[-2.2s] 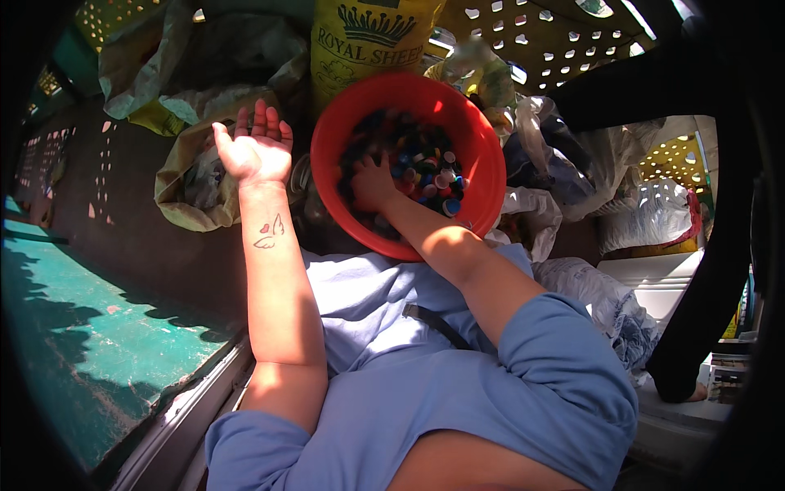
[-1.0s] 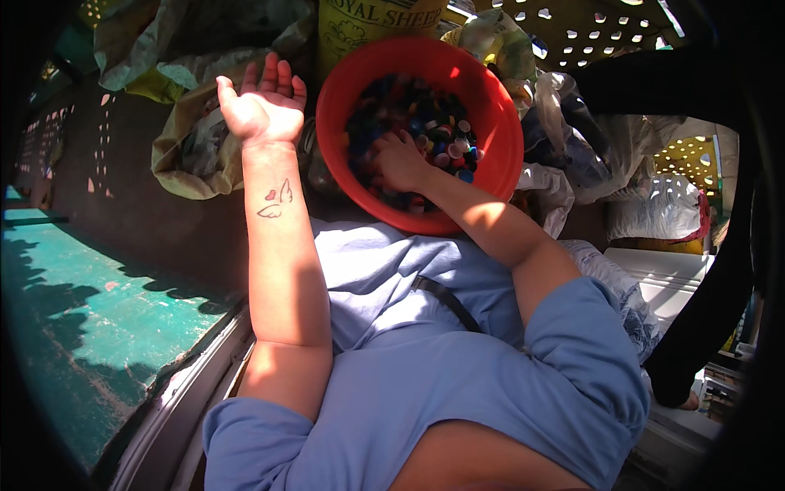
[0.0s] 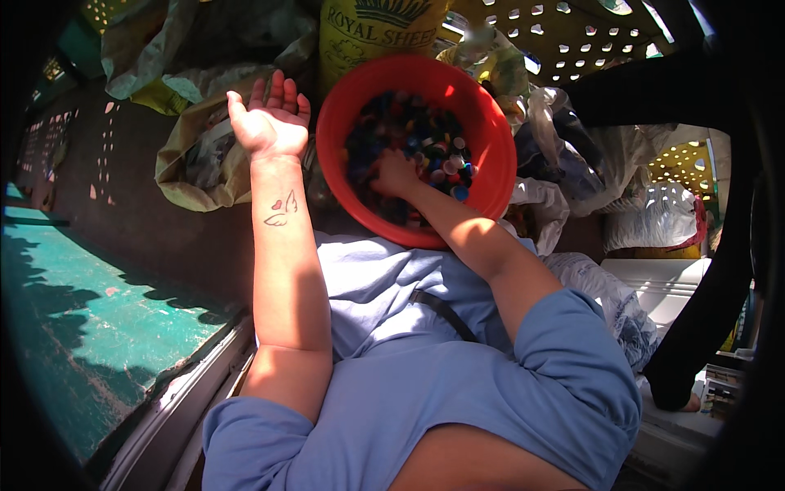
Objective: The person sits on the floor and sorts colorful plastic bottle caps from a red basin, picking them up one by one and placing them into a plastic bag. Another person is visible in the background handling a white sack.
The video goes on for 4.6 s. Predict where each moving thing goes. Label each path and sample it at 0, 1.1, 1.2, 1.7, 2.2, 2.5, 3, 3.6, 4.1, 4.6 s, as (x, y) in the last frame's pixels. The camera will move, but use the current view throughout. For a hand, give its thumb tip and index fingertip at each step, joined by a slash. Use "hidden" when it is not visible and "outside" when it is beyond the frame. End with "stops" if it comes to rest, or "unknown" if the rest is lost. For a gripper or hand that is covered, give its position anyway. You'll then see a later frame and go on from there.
right hand: (374, 188)/(372, 175) (367, 188)/(364, 179) (367, 187)/(365, 176) (505, 67)/(517, 64) (379, 185)/(375, 176) (393, 175)/(385, 168) (412, 208)/(401, 197) (409, 197)/(402, 185) (407, 200)/(401, 190) (410, 213)/(402, 199)

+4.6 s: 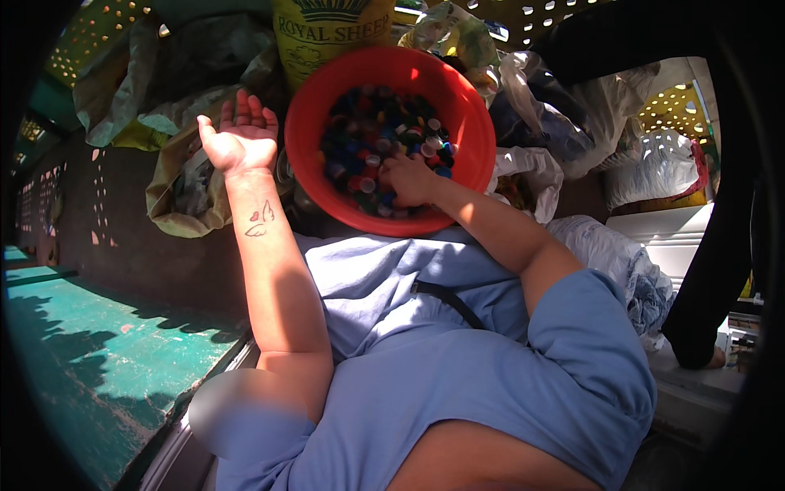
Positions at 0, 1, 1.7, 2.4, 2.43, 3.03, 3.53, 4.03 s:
left hand: (198, 118)/(227, 101) (195, 116)/(223, 100) (185, 123)/(216, 104) (182, 132)/(212, 111) (182, 132)/(212, 110) (185, 126)/(215, 105) stops
right hand: (397, 202)/(387, 190) (470, 101)/(469, 89) (383, 164)/(375, 159) (359, 164)/(359, 152) (359, 165)/(359, 153) (364, 151)/(362, 137) (359, 159)/(357, 143) (370, 145)/(370, 136)

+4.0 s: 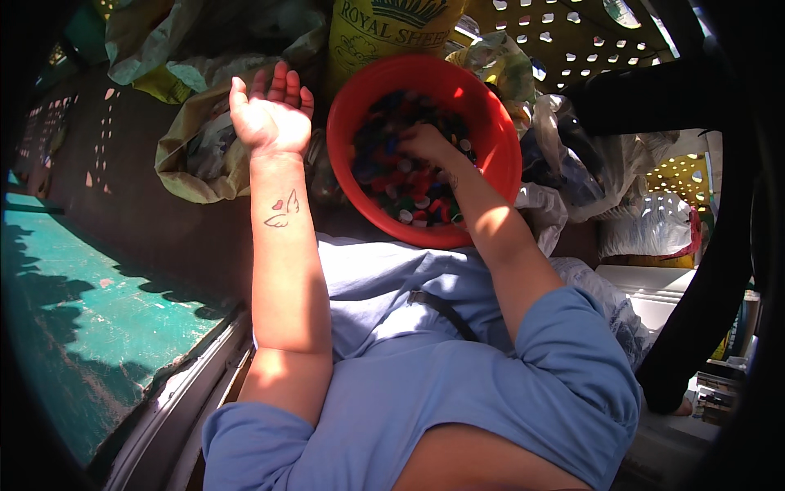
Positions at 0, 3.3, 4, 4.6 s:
left hand: (234, 79)/(265, 71) (233, 77)/(262, 70) (230, 79)/(260, 69) (215, 90)/(237, 83)
right hand: (399, 150)/(399, 141) (640, 118)/(603, 39) (394, 201)/(391, 196) outside

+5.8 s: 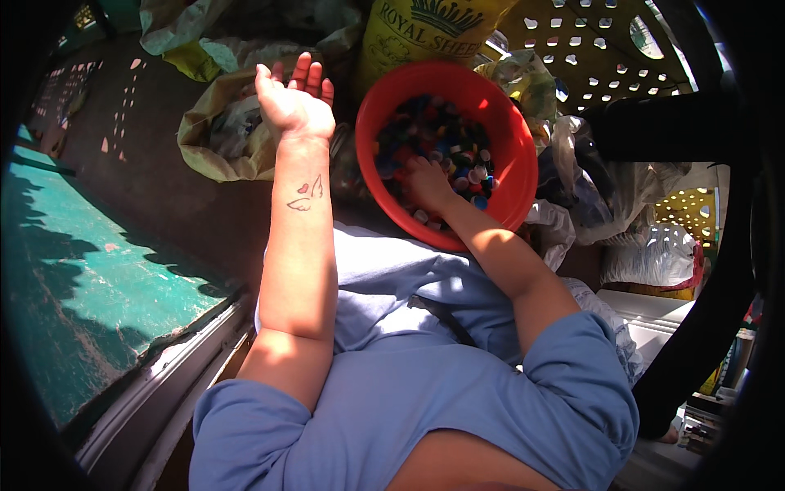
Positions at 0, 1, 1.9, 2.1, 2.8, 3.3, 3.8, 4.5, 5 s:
green bottle cap: hidden hidden hidden (446, 70) (440, 78) (444, 86) outside hidden hidden
left hand: (257, 65)/(280, 62) (256, 66)/(281, 61) (268, 63)/(290, 64) (268, 66)/(291, 65) (419, 78)/(425, 70) (423, 85)/(427, 79) (416, 78)/(412, 75) (398, 60)/(431, 72) (332, 44)/(355, 48)
right hand: (406, 189)/(402, 181) (417, 92)/(414, 81) (409, 123)/(415, 122) (457, 77)/(456, 70) (436, 95)/(442, 78) (437, 105)/(442, 88) outside (438, 93)/(457, 63) (501, 106)/(514, 92)

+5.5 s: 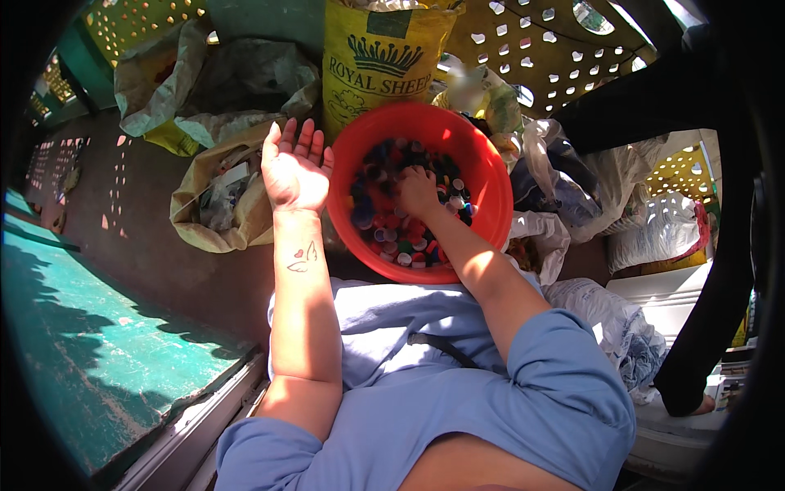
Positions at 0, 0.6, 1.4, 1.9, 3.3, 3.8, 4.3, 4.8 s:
red bottle cap: hidden hidden hidden hidden (374, 144) (113, 1) hidden hidden
left hand: (272, 124)/(294, 120) (268, 125)/(291, 120) (275, 122)/(296, 118) (270, 126)/(291, 121) (236, 143)/(256, 137) (207, 159)/(227, 153) (205, 162)/(225, 157) (235, 142)/(251, 141)
right hand: (396, 195)/(398, 186) (472, 162)/(476, 153) (404, 206)/(406, 197) (391, 200)/(394, 191) (368, 156)/(376, 136) (140, 9)/outside (383, 175)/(376, 157) (396, 229)/(397, 209)

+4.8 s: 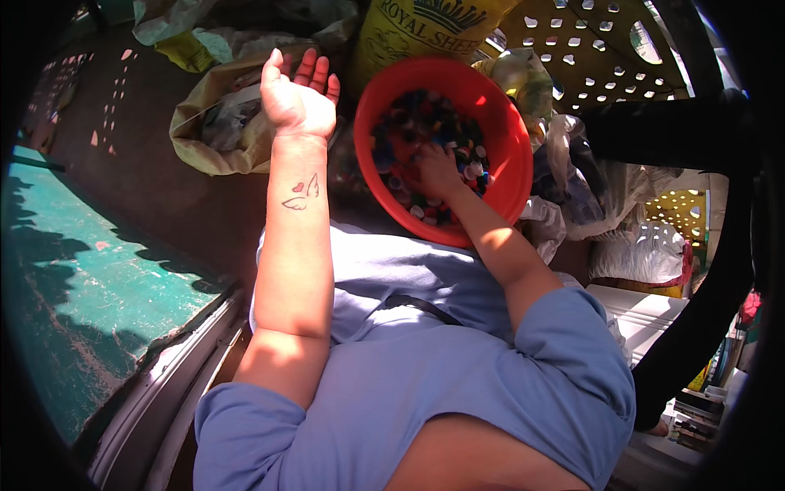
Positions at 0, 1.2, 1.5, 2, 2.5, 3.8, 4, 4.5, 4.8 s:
red bottle cap: hidden (416, 135) outside hidden hidden hidden hidden hidden hidden
left hand: (276, 50)/(287, 56) (260, 58)/(277, 59) (225, 67)/(243, 67) (236, 64)/(256, 64) (287, 50)/(299, 55) (308, 57)/(319, 61) (312, 49)/(321, 55) (302, 48)/(311, 53) (304, 47)/(314, 52)
right hand: (410, 180)/(414, 161) (418, 148)/(415, 124) outside (417, 61)/(420, 38) (445, 159)/(442, 152) (449, 106)/(458, 82) outside (414, 140)/(417, 132) (411, 142)/(418, 130)

